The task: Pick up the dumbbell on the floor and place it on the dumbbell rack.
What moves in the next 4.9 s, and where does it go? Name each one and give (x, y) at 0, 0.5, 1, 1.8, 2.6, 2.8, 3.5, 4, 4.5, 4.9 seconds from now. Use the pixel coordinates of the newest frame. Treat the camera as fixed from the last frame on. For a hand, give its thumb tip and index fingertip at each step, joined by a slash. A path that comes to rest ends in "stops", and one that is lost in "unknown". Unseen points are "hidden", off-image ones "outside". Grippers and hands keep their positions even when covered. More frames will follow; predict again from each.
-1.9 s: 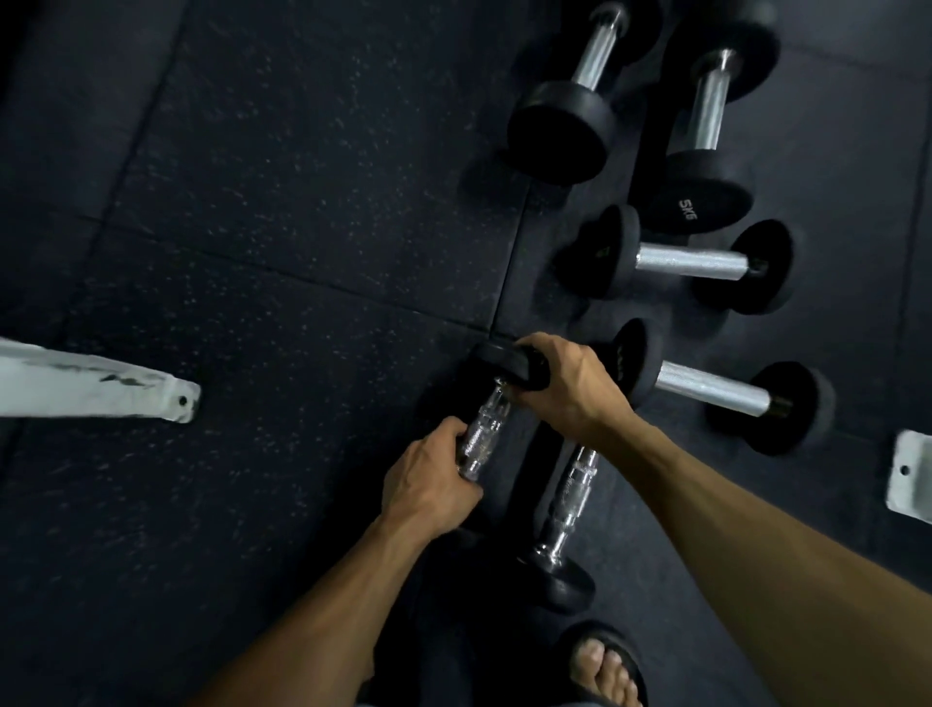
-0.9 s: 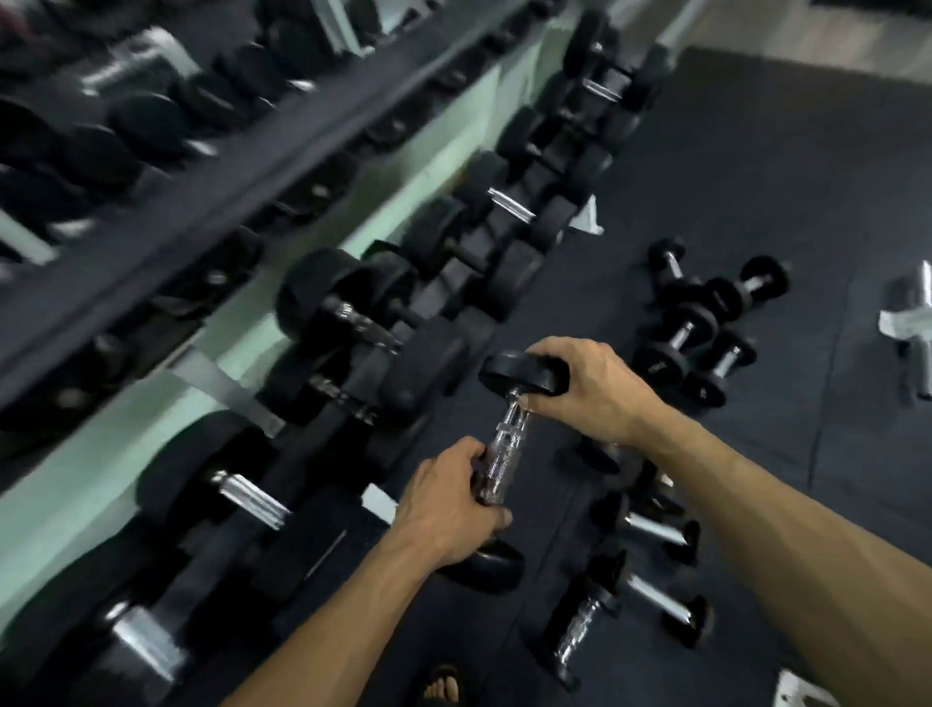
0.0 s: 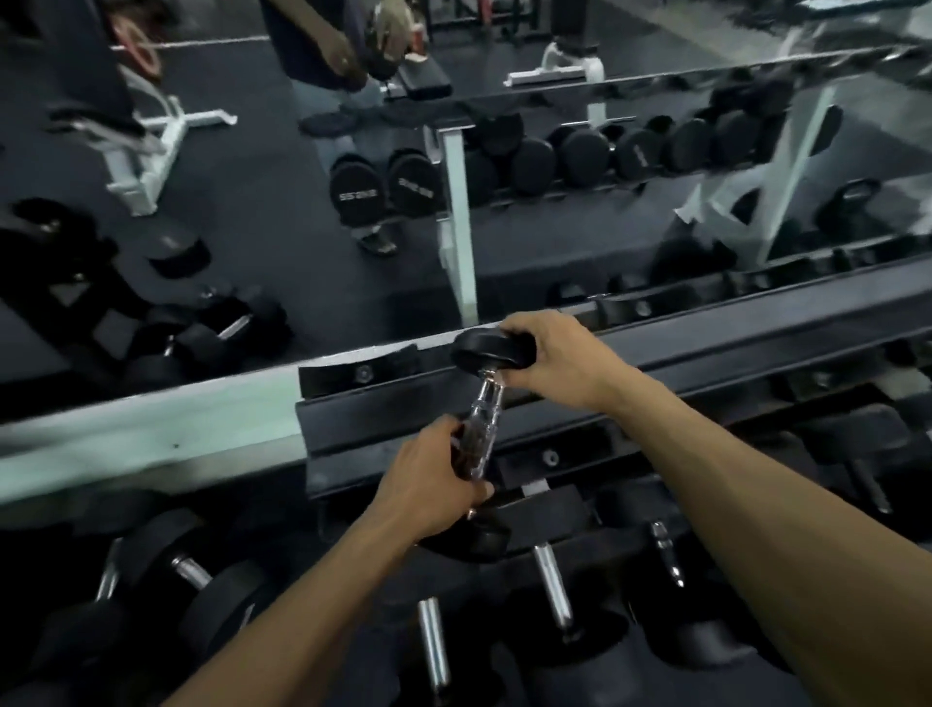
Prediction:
small black dumbbell with contoured chrome handle: (481, 433) (377, 422) (374, 422) (366, 428) stops
small black dumbbell with contoured chrome handle: outside outside outside outside outside outside outside outside outside (852, 630)
left hand: (493, 485)/(473, 441) (393, 454)/(365, 434) (382, 444)/(362, 434) outside outside outside outside outside outside (814, 685)/(811, 662)
right hand: (496, 379)/(493, 357) (372, 370)/(361, 352) (375, 372)/(372, 333) outside outside outside outside outside outside (890, 567)/(893, 511)

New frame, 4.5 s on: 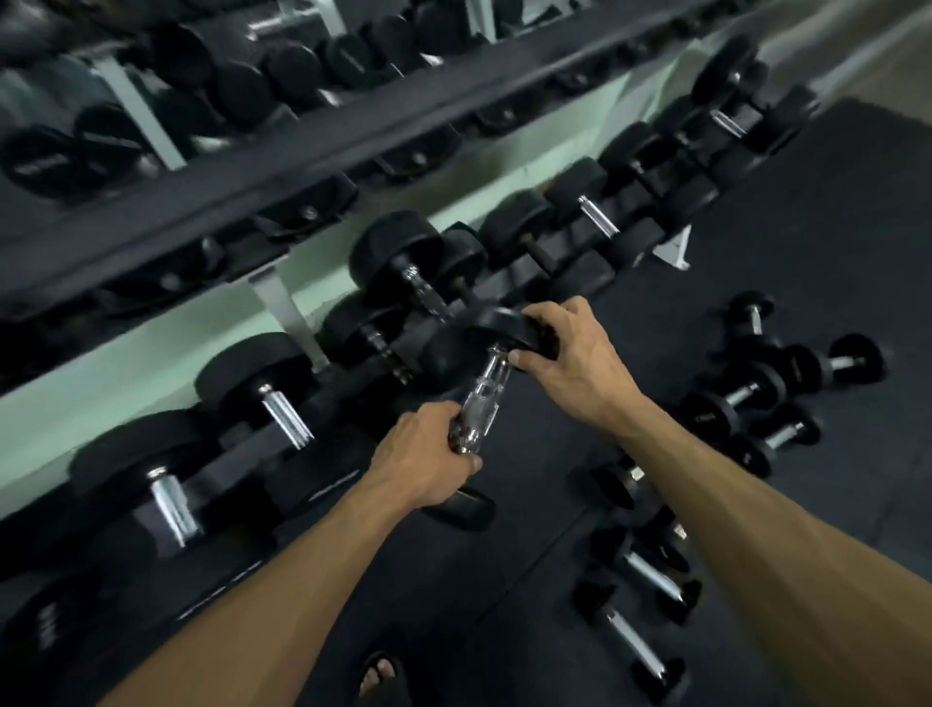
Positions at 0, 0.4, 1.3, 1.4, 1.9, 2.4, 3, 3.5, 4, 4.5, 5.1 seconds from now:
small black dumbbell with contoured chrome handle: (481, 407) (284, 259) (123, 206) (123, 211) (116, 202) (118, 210) stops
small black dumbbell with straight chrome handle: (635, 643) (635, 643) (635, 643) (635, 643) (635, 643) (635, 643) (635, 643) (635, 643) (635, 643) (638, 645) (663, 624)
left hand: (480, 459)/(473, 440) (278, 307)/(269, 291) (135, 220)/(124, 221) (137, 224)/(126, 225) (122, 209)/(118, 216) (122, 197)/(117, 192) (502, 358)/(502, 328) (717, 578)/(709, 544) (645, 641)/(657, 616) (620, 637)/(635, 634) (643, 628)/(657, 613)
right hand: (509, 353)/(515, 317) (282, 190)/(289, 155) (82, 146)/(69, 130) (84, 155)/(69, 139) (83, 143)/(79, 123) (131, 139)/(148, 107) (537, 291)/(567, 252) (785, 575)/(804, 553) (691, 669)/(714, 671) (656, 671)/(677, 674) (697, 642)/(712, 631)

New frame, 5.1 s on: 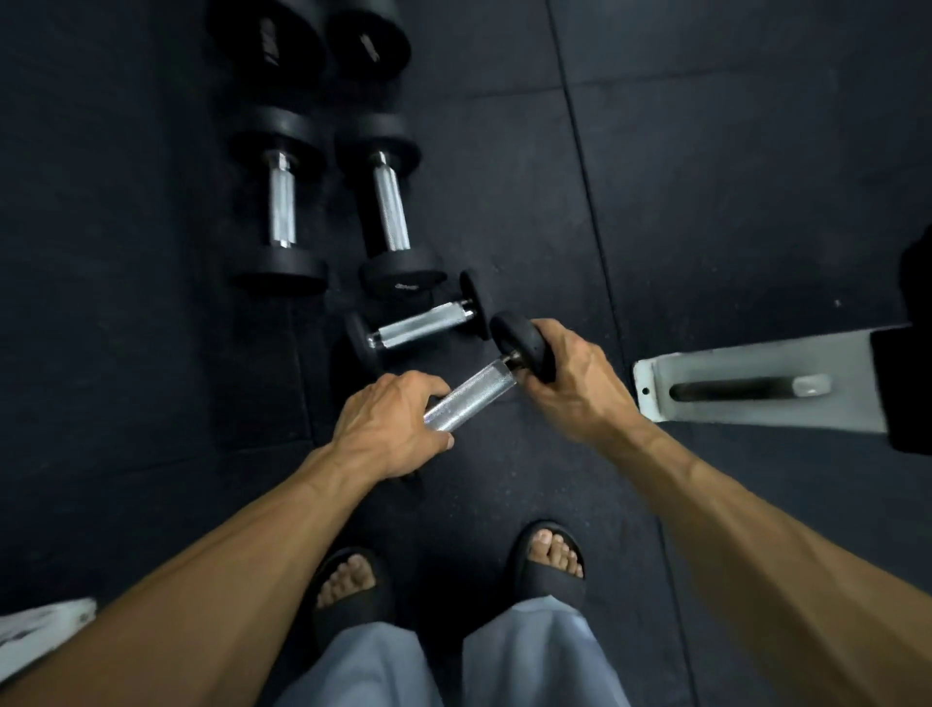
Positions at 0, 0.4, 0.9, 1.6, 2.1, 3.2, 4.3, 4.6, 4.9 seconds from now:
small black dumbbell with straight chrome handle: (469, 398) (187, 318) hidden hidden hidden hidden hidden hidden hidden
left hand: (455, 434)/(455, 387) (212, 440)/(186, 315) unknown
right hand: (517, 368)/(519, 331) (270, 138)/(224, 32) unknown

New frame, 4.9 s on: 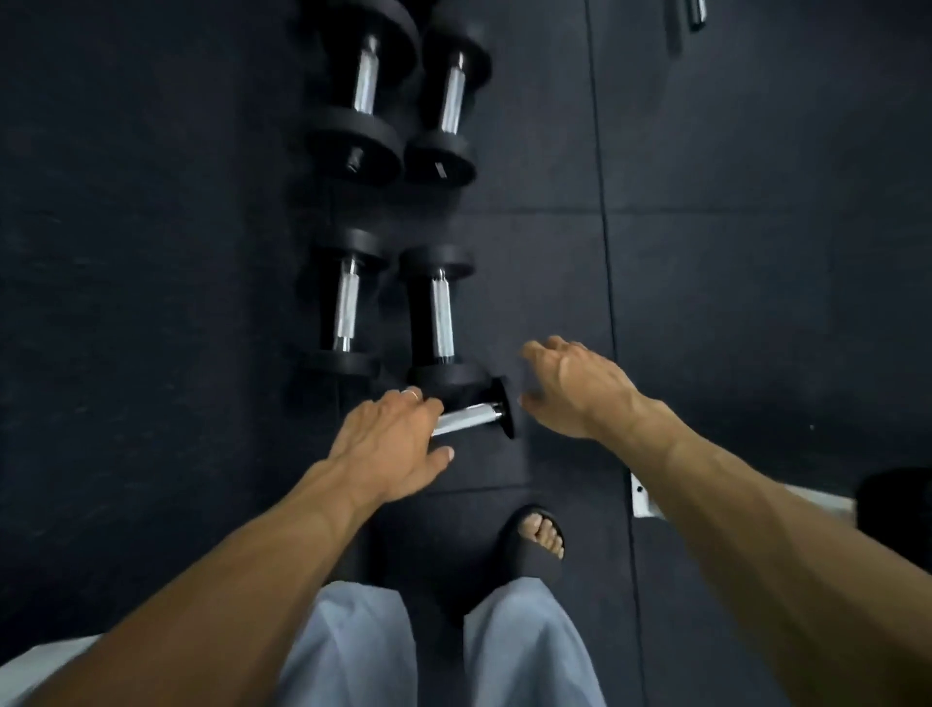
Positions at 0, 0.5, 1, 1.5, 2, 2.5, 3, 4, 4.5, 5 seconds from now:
small black dumbbell with straight chrome handle: (463, 418) (465, 418) (473, 431) (467, 379) hidden hidden hidden hidden hidden hidden
left hand: (455, 443)/(437, 409) (451, 436)/(446, 414) (456, 446)/(451, 425) (443, 413)/(433, 375) unknown
right hand: (522, 391)/(528, 358) (488, 420)/(508, 398) (510, 417)/(513, 393) (529, 342)/(522, 313) unknown

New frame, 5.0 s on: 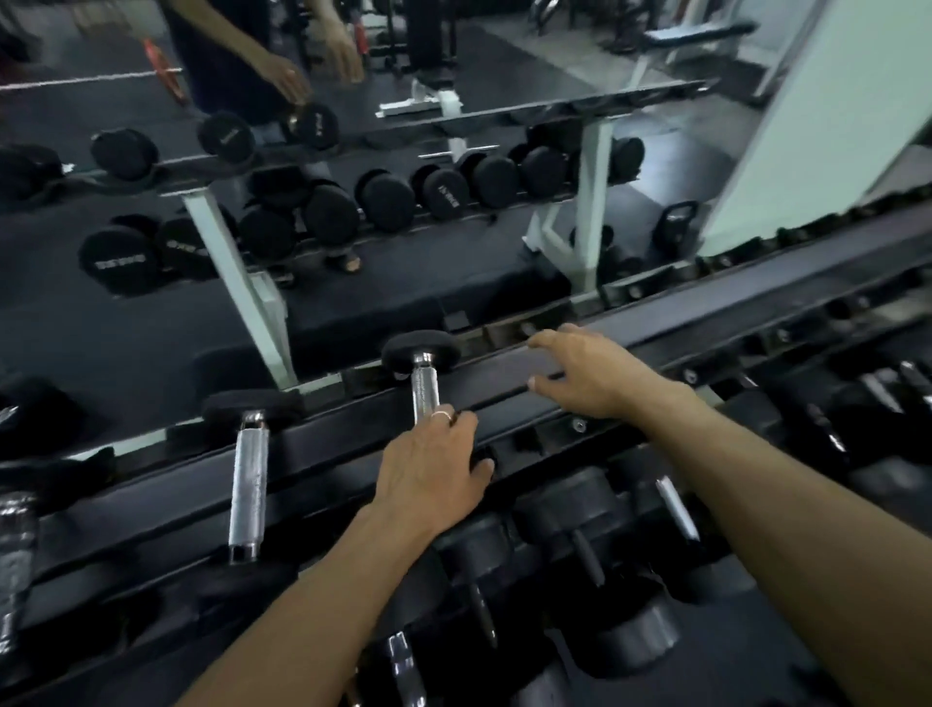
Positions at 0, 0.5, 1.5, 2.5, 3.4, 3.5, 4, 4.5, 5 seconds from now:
black 5 kg dumbbell with chrome handle: outside outside outside outside outside outside (794, 460) (577, 345) (572, 354)
left hand: (497, 448)/(476, 415) outside/(768, 696) outside outside outside outside (804, 520)/(767, 476) (602, 378)/(571, 360) (600, 379)/(572, 370)
right hand: (528, 379)/(528, 338) outside/(895, 654) outside outside outside outside (833, 421)/(835, 401) (586, 302)/(571, 282) (575, 316)/(561, 296)

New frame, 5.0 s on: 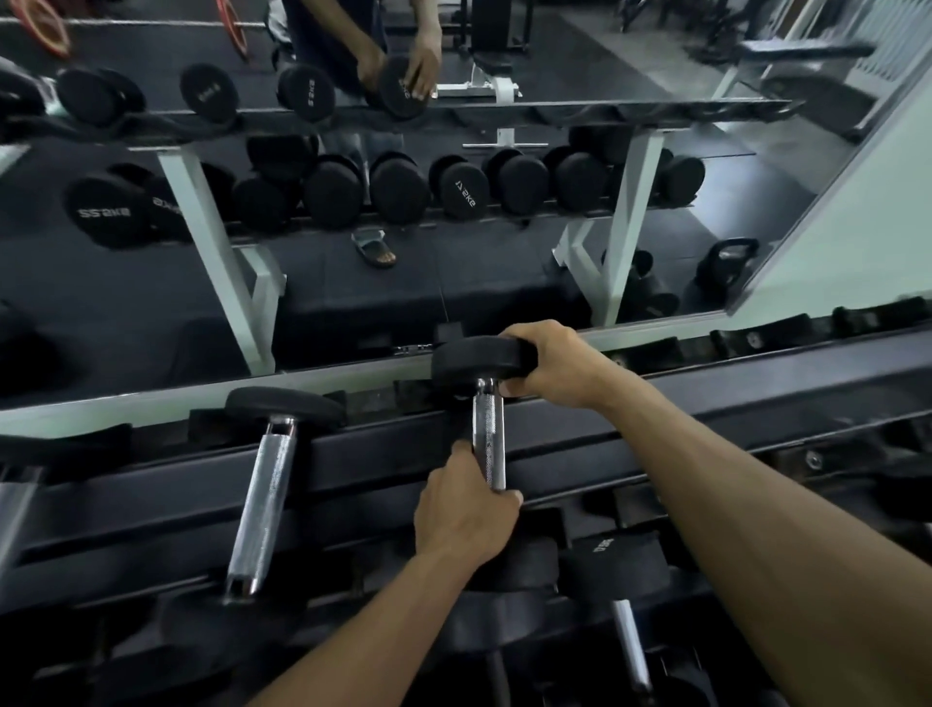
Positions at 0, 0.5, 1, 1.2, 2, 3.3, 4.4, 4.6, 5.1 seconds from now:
black 5 kg dumbbell with chrome handle: (489, 445) (495, 448) (500, 463) stops
black 5 kg dumbbell with chrome handle: outside outside outside outside outside outside outside outside (804, 515)
left hand: (518, 489)/(485, 467) (514, 465)/(493, 443) outside outside outside outside outside outside (793, 590)/(772, 492)
right hand: (506, 392)/(493, 361) (544, 403)/(548, 360) outside/(846, 620) outside outside outside unknown

